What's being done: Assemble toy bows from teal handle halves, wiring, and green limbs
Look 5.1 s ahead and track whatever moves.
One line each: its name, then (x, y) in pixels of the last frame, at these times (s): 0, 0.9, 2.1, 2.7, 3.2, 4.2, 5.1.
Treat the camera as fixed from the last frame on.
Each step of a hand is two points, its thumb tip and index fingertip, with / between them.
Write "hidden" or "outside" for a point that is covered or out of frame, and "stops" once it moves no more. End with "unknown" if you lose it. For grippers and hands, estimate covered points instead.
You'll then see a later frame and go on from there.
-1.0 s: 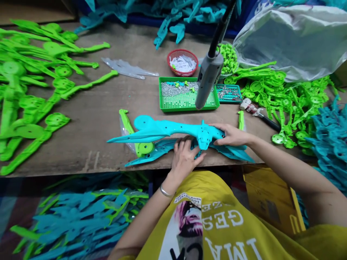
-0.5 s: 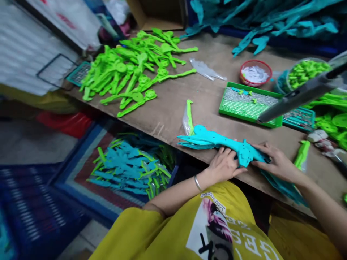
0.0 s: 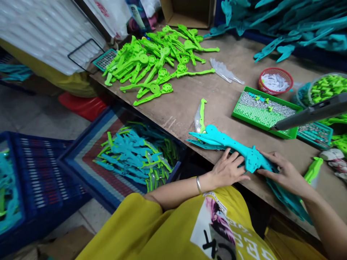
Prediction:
teal toy bow with green limbs: (252, 158) (248, 160) (252, 157) (243, 146) (250, 149) (259, 152) (256, 148)
left hand: (246, 180)/(246, 168) (203, 128)/(202, 116) (256, 158)/(253, 147) (280, 169)/(256, 162) (270, 162)/(249, 159) (276, 178)/(260, 173) (279, 176)/(262, 172)
right hand: (258, 169)/(256, 150) (255, 172)/(253, 150) (254, 163)/(245, 160) (289, 185)/(272, 184) (312, 185)/(294, 180) (280, 189)/(282, 177) unknown

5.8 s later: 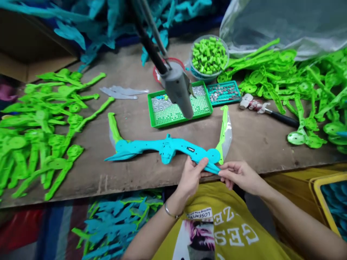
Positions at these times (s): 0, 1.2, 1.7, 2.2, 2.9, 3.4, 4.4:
teal toy bow with green limbs: (167, 148) (160, 143) (161, 143) (162, 143) (161, 143) stops
gray electric screwdriver: (178, 88) (201, 77) (198, 78) (197, 75) (228, 152) (221, 117) (213, 75)
left hand: (209, 158)/(202, 156) (194, 149)/(198, 146) (196, 149)/(198, 146) (197, 149)/(200, 146) (198, 147)/(199, 147) (198, 147)/(199, 147) (189, 155)/(188, 149)
right hand: (217, 174)/(218, 177) (185, 88)/(191, 83) (185, 89)/(189, 85) (183, 88)/(189, 85) (204, 161)/(205, 152) unknown

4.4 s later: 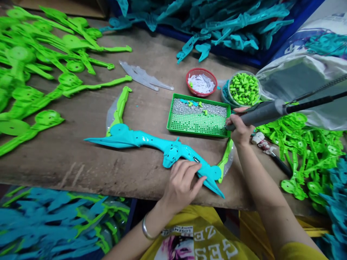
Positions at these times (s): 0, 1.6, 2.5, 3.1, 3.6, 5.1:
teal toy bow with green limbs: (172, 152) (174, 153) (201, 165) (211, 173) (207, 181) (210, 169)
gray electric screwdriver: (259, 115) hidden (232, 128) stops
left hand: (203, 176)/(202, 168) (214, 195)/(210, 167) (147, 152)/(140, 140) (158, 174)/(149, 158) (153, 179)/(154, 172) (153, 176)/(156, 178)

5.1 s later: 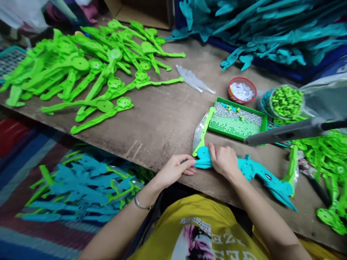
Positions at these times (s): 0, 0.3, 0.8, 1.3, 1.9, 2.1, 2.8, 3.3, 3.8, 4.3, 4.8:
teal toy bow with green limbs: (248, 168) (248, 164) (247, 162) (244, 161) (241, 163) (240, 163) (237, 163) (235, 164) (242, 164) (243, 165) (237, 166)
gray electric screwdriver: (287, 132) (287, 132) (282, 110) (266, 116) (263, 153) (243, 168) (234, 176) (273, 136) (266, 118) (288, 120) (274, 137)
left hand: (199, 162)/(197, 165) (201, 157)/(198, 158) (196, 156)/(197, 157) (196, 156)/(197, 158) (194, 156)/(198, 158) (194, 156)/(198, 158) (193, 156)/(199, 160) (191, 161)/(194, 163) (192, 165)/(186, 155) (218, 166)/(210, 147) (216, 165)/(210, 150)
right hand: (210, 145)/(212, 154) (255, 145)/(285, 146) (245, 111)/(254, 107) (239, 113)/(245, 112) (225, 147)/(233, 138) (202, 162)/(206, 153) (192, 166)/(196, 159) (229, 137)/(234, 128) (237, 114)/(242, 111) (246, 115)/(251, 111) unknown

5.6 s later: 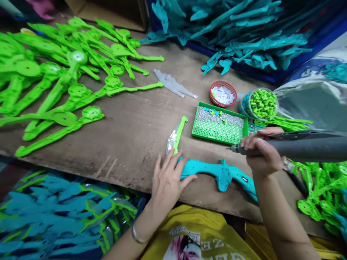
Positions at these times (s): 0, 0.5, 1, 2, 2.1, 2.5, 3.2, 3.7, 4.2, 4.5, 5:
teal toy bow with green limbs: (223, 174) (210, 171) (210, 171) (206, 168) (206, 169) (205, 167) (205, 168) (206, 168) (207, 166) (207, 166) (206, 163)
gray electric screwdriver: (298, 146) (287, 154) (265, 141) (234, 115) (234, 115) (234, 115) (234, 115) (234, 115) (234, 115) (234, 115) (264, 129)
left hand: (195, 172)/(189, 159) (202, 121)/(204, 122) (206, 109)/(210, 109) (228, 174)/(228, 174) (228, 174)/(228, 173) (228, 174)/(224, 174) (229, 175)/(226, 175) (226, 179)/(230, 174) (225, 181)/(229, 174) (223, 180)/(228, 174) (220, 177)/(226, 170)
right hand: (260, 142)/(263, 136) (263, 149)/(267, 144) (249, 143)/(253, 133) (242, 189)/(249, 172) (241, 189)/(248, 171) (236, 191)/(239, 173) (236, 190)/(235, 175) (236, 190)/(235, 175) (225, 176)/(215, 161) (224, 175)/(215, 163) (243, 141)/(261, 129)

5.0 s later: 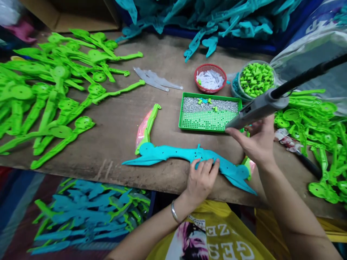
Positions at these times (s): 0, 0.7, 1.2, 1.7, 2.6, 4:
teal toy bow with green limbs: (197, 156) (194, 150) stops
gray electric screwdriver: (256, 110) (260, 110) (253, 106) (263, 140) (250, 107) (248, 144)
left hand: (212, 168)/(219, 160) (214, 171)/(220, 160) (216, 170)/(220, 160) (216, 172)/(220, 159) (225, 179)/(219, 162) (226, 179)/(219, 164)
right hand: (229, 128)/(249, 111) (225, 109)/(233, 103) (222, 109)/(229, 105) (214, 145)/(219, 136) (215, 110)/(222, 104) (208, 155)/(213, 146)

